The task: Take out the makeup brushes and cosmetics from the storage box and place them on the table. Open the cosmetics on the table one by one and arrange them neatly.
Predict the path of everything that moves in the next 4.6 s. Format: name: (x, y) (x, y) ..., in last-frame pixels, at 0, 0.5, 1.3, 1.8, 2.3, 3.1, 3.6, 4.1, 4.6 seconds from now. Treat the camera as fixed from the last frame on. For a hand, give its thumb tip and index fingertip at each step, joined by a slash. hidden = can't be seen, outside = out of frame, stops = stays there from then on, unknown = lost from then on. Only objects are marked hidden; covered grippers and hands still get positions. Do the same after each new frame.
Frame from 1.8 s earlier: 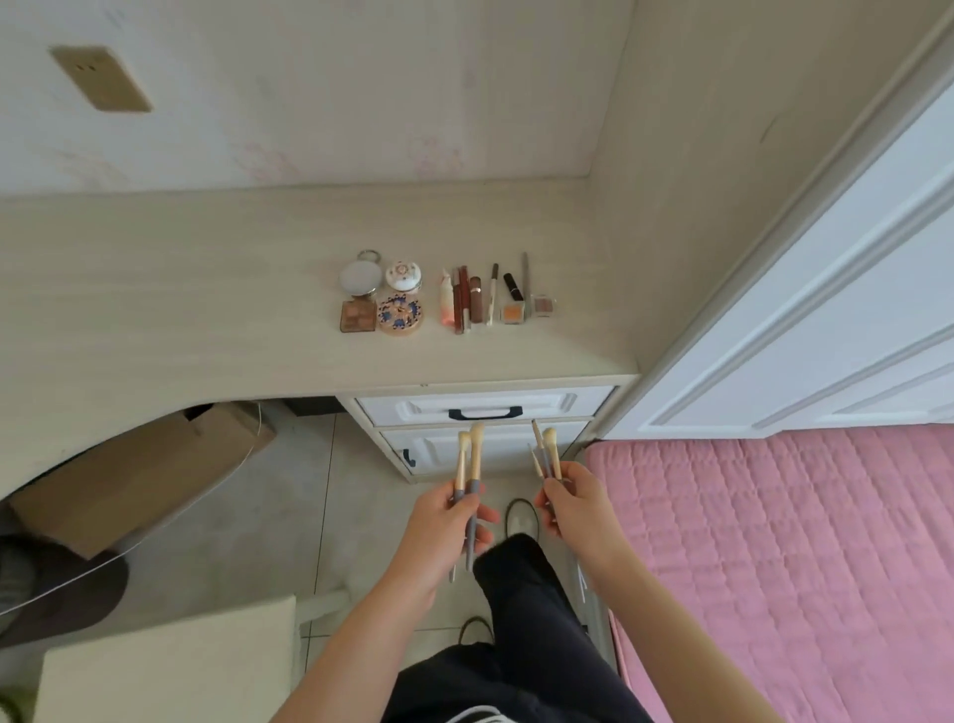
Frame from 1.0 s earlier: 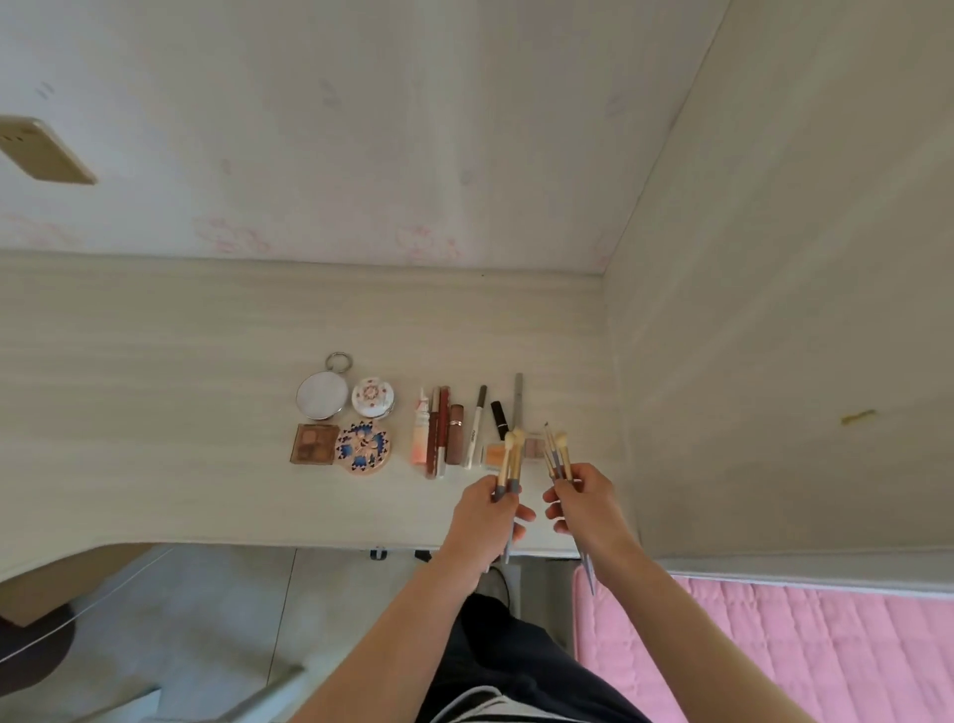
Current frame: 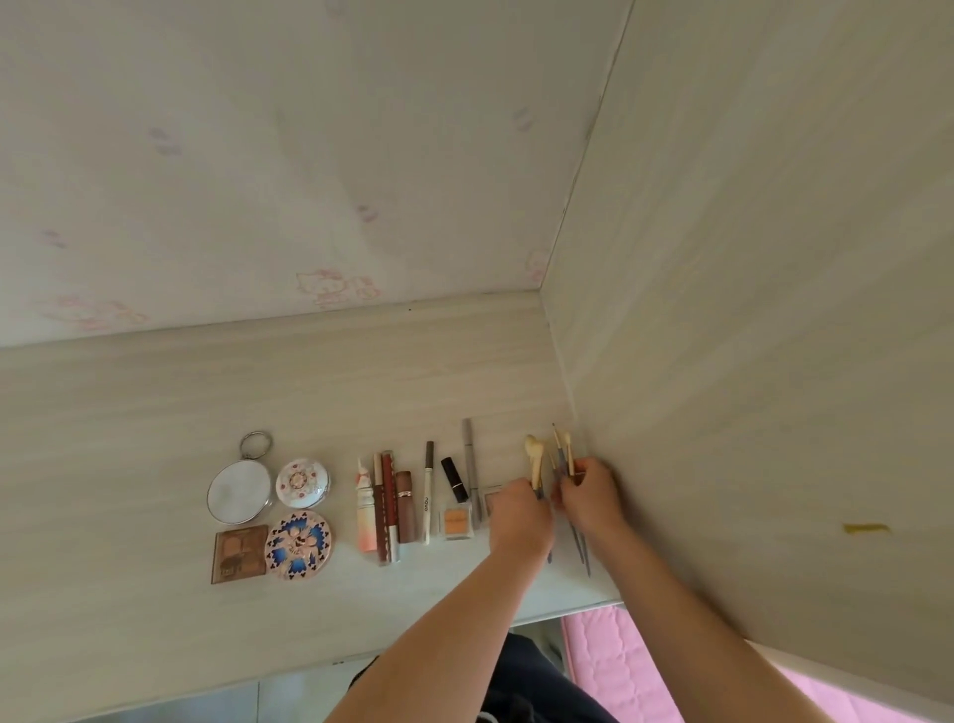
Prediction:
round silver compact with ring: (240, 490) (240, 490) (240, 490) (240, 490) (240, 490) (248, 489) (224, 501) (96, 508) outside
left hand: (534, 493)/(541, 503) (529, 496)/(533, 492) (493, 499)/(493, 494) (338, 534)/(339, 528) (191, 523)/(191, 506) (238, 500)/(233, 480) (200, 502)/(200, 478) (68, 516)/(66, 482) outside
right hand: (560, 479)/(558, 477) (572, 486)/(575, 457) (562, 493)/(556, 471) (444, 501)/(429, 470) (297, 508)/(304, 476) (239, 501)/(271, 464) (261, 545)/(250, 517) (109, 495)/(94, 464) outside

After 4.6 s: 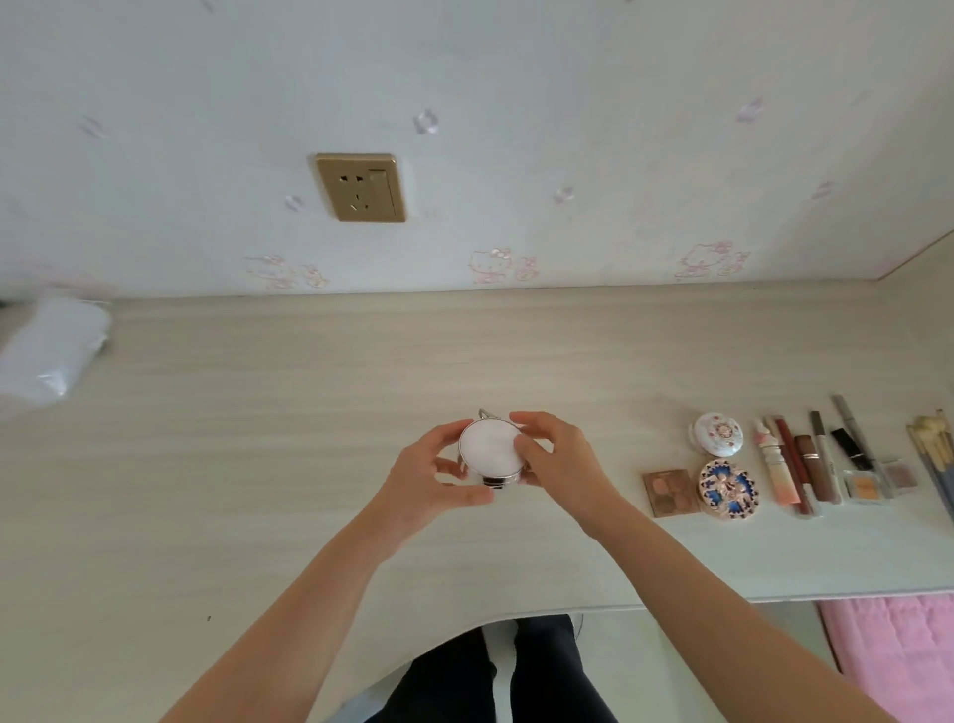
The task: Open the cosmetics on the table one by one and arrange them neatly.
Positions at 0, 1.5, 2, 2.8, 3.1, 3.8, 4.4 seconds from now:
round silver compact with ring: (490, 449) (457, 494) (450, 542) (439, 528) (437, 528) (431, 513) (440, 522)
left hand: (497, 496)/(480, 424) (458, 527)/(451, 472) (446, 583)/(441, 516) (444, 566)/(429, 505) (444, 562)/(427, 496) (443, 542)/(437, 476) (450, 560)/(441, 469)
right hand: (524, 437)/(511, 412) (460, 534)/(452, 474) (446, 586)/(430, 524) (436, 560)/(415, 513) (437, 536)/(407, 513) (442, 521)/(411, 502) (454, 532)/(429, 512)

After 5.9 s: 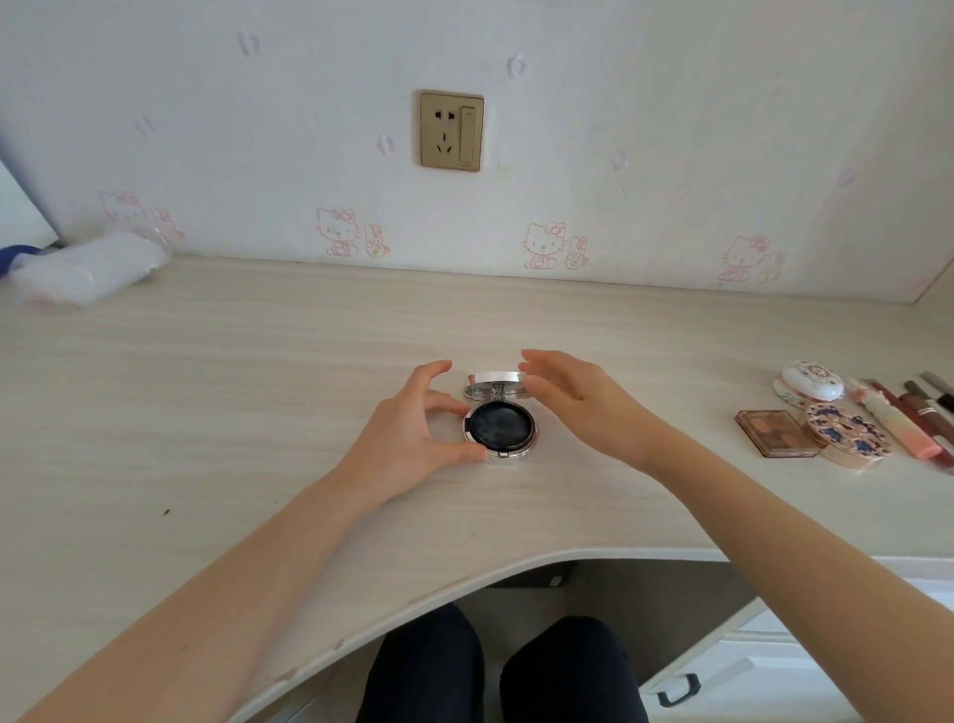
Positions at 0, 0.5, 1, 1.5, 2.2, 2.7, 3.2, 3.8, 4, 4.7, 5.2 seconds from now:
round silver compact with ring: (499, 422) (495, 419) (473, 379) (449, 322) (444, 310) stops
rose-gold compact with blue pattern: (847, 434) (847, 434) (847, 434) (847, 434) (847, 434) (847, 434) (847, 434) (824, 437) (826, 438) (859, 444) (804, 405)
left hand: (492, 455)/(454, 362) (491, 457)/(484, 391) (472, 406)/(473, 358) (444, 342)/(448, 310) (435, 329)/(427, 297) (470, 367)/(467, 334) (658, 405)/(657, 378) (830, 411)/(797, 401) (848, 416)/(794, 428) (875, 436)/(857, 402) (806, 386)/(795, 367)
right hand: (527, 379)/(519, 351) (508, 451)/(518, 403) (484, 398)/(490, 362) (458, 337)/(464, 317) (462, 331)/(472, 306) (558, 373)/(561, 343) (747, 428)/(744, 397) (869, 429)/(884, 421) (858, 429)/(877, 447) (898, 441)/(933, 429) (870, 391)/(872, 380)

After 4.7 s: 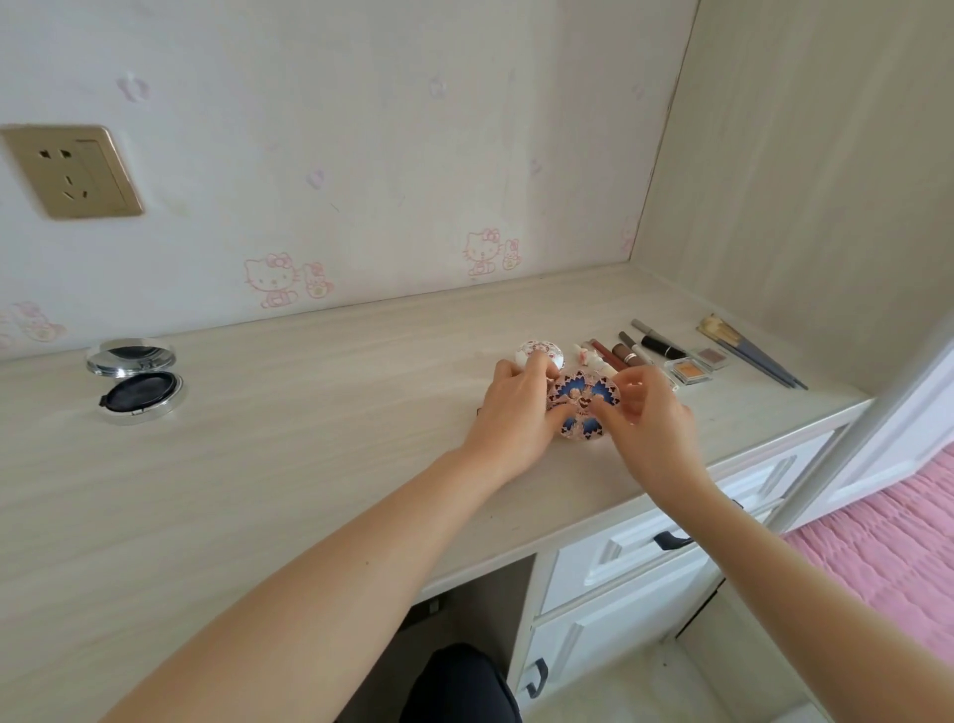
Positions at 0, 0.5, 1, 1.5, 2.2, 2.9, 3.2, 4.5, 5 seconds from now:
rose-gold compact with blue pattern: (581, 405) (514, 391) (353, 427) (245, 456) (233, 470) (212, 462) (250, 467) (263, 488) (262, 487)
left hand: (574, 401)/(557, 373) (487, 380)/(478, 364) (307, 467)/(313, 413) (179, 476)/(215, 441) (162, 479)/(197, 440) (153, 473)/(189, 430) (198, 495)/(196, 441) (235, 531)/(226, 485) (239, 532)/(230, 485)
right hand: (592, 400)/(614, 381) (538, 370)/(536, 359) (373, 408)/(369, 412) (270, 437)/(249, 430) (161, 524)/(178, 444) (168, 504)/(162, 438) (225, 504)/(198, 446) (234, 429)/(237, 453) (275, 453)/(291, 402)

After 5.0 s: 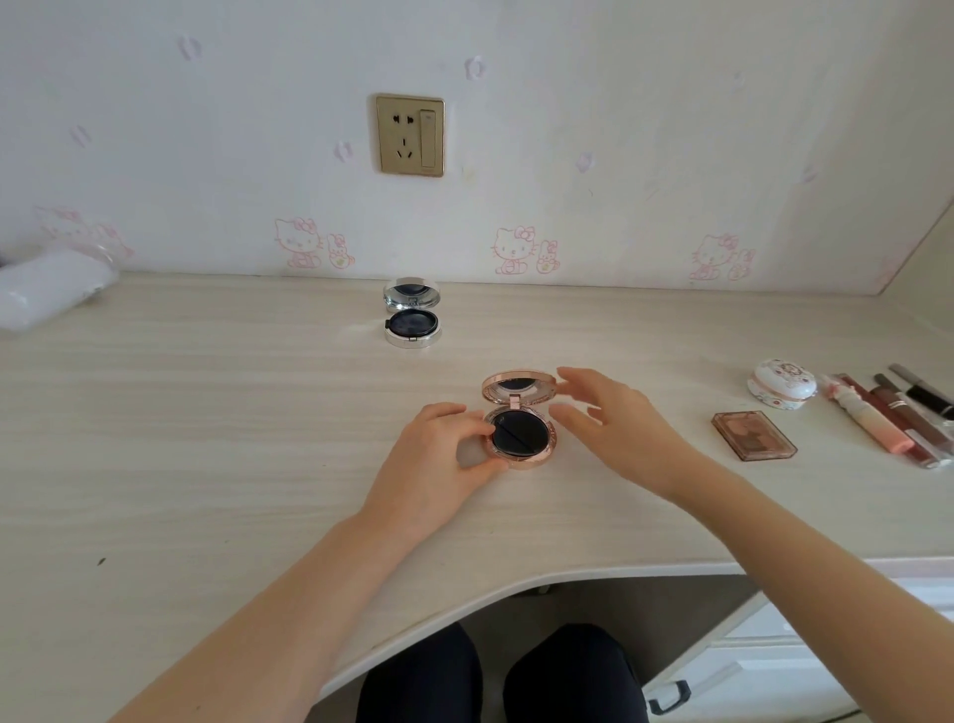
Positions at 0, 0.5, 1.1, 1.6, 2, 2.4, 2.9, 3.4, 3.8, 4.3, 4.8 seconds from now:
rose-gold compact with blue pattern: (519, 428) (514, 417) (498, 348) (488, 328) stops
small white ornate compact: (783, 383) (783, 383) (783, 383) (783, 383) (783, 383) (783, 383) (783, 383) (783, 383) (783, 386) (790, 385) (769, 367)
left hand: (507, 460)/(500, 418) (507, 441)/(508, 409) (470, 386)/(467, 372) (450, 369)/(455, 358) (459, 361)/(456, 350) (509, 370)/(508, 368) (669, 394)/(672, 384) (760, 370)/(730, 360) (788, 373)/(759, 390) (778, 392)/(773, 363) (753, 355)/(749, 336)
right hand: (549, 401)/(555, 361) (517, 441)/(555, 372) (503, 362)/(521, 359) (497, 342)/(499, 338) (500, 341)/(503, 327) (580, 366)/(581, 337) (775, 410)/(767, 384) (820, 371)/(823, 365) (808, 371)/(801, 392) (798, 386)/(813, 369) (783, 363)/(776, 358)

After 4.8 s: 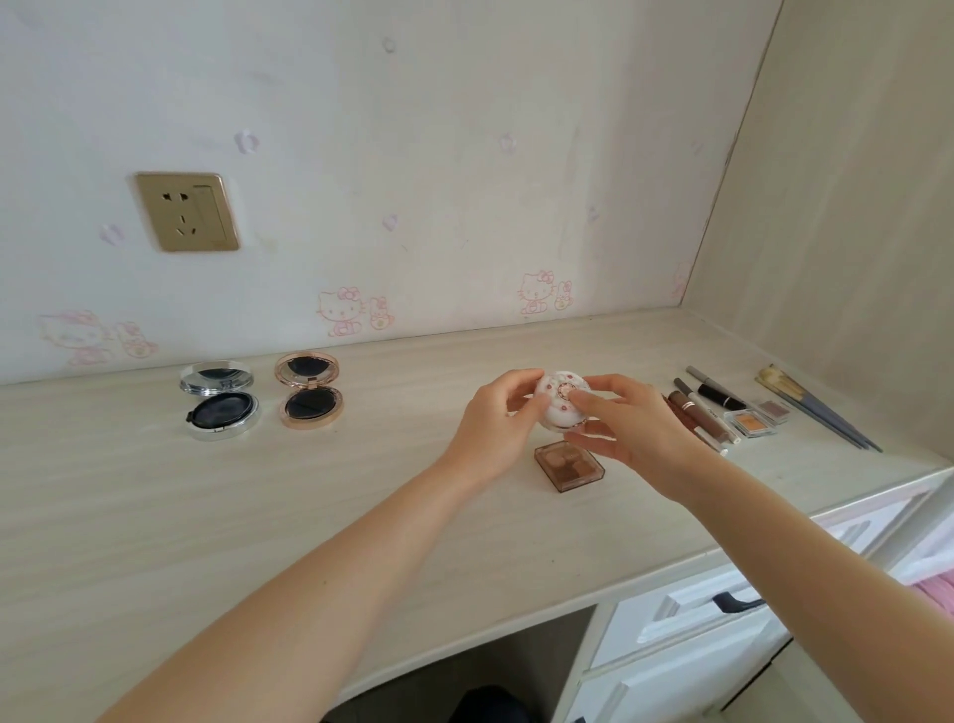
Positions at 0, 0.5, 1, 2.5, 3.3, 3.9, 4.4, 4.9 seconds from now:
small white ornate compact: (562, 400) (455, 421) (362, 463) (322, 515) (316, 526) (317, 521) stops
left hand: (546, 391)/(545, 372) (475, 451)/(455, 398) (390, 495)/(371, 441) (339, 558)/(302, 459) (329, 567)/(279, 463) (327, 560)/(278, 463) (327, 560)/(277, 462) (326, 563)/(296, 503)
right hand: (569, 395)/(570, 388) (470, 402)/(465, 428) (355, 466)/(366, 428) (310, 497)/(311, 483) (300, 487)/(289, 470) (303, 463)/(297, 454) (353, 515)/(365, 478) (314, 552)/(334, 489)

